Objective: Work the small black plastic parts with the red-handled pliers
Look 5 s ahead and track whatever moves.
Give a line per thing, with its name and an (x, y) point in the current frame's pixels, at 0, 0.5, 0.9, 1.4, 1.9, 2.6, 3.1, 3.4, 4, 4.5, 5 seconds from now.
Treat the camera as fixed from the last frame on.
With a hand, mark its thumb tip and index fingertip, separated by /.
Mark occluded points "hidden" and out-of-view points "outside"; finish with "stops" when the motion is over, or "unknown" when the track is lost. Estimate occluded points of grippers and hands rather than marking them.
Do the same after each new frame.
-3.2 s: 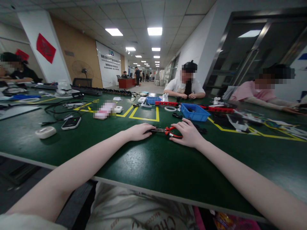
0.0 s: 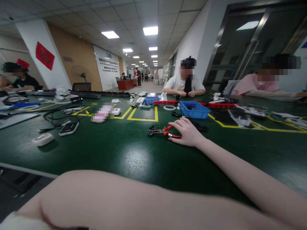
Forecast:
small black plastic part: (152, 130) (152, 130) (149, 133) (148, 131) (147, 131) (147, 130) (146, 132) (145, 132) (147, 132) stops

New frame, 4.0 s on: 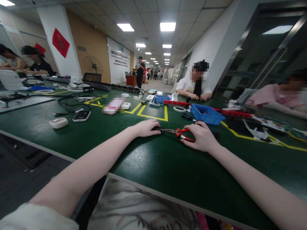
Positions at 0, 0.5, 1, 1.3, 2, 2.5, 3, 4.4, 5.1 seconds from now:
red-handled pliers: (179, 133) (180, 132) (180, 133) (179, 132) (183, 132) (183, 132) (186, 131) (182, 137) (182, 135)
small black plastic part: (157, 130) (159, 129) (159, 131) (159, 130) (162, 135) (163, 135) (163, 136) (160, 136) (160, 136)
left hand: (160, 133)/(160, 129) (162, 131)/(160, 129) (163, 135)/(159, 129) (164, 135)/(158, 130) (168, 141)/(162, 136) (169, 140)/(164, 136) (169, 142)/(162, 137) (167, 142)/(159, 138) (166, 142)/(159, 138)
right hand: (182, 139)/(183, 130) (182, 138)/(184, 129) (183, 138)/(183, 127) (185, 137)/(183, 127) (189, 135)/(184, 126) (187, 136)/(185, 128) (188, 135)/(187, 129) (185, 139)/(184, 133) (185, 139)/(183, 131)

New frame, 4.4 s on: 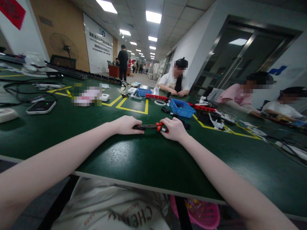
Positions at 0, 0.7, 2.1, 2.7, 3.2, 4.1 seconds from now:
left hand: (144, 133)/(137, 130) (143, 133)/(137, 129) (143, 134)/(137, 130) (143, 133)/(138, 129) (142, 133)/(144, 127) (143, 129)/(144, 124)

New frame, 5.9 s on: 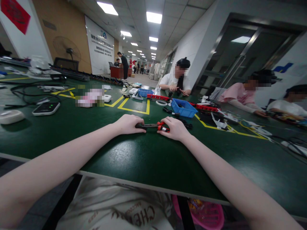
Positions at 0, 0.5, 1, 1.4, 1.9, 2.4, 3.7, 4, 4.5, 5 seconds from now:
left hand: (145, 131)/(143, 126) (146, 131)/(144, 127) (145, 131)/(146, 127) (144, 133)/(145, 129) (143, 131)/(145, 126) (137, 127)/(145, 125) (143, 132)/(146, 127) stops

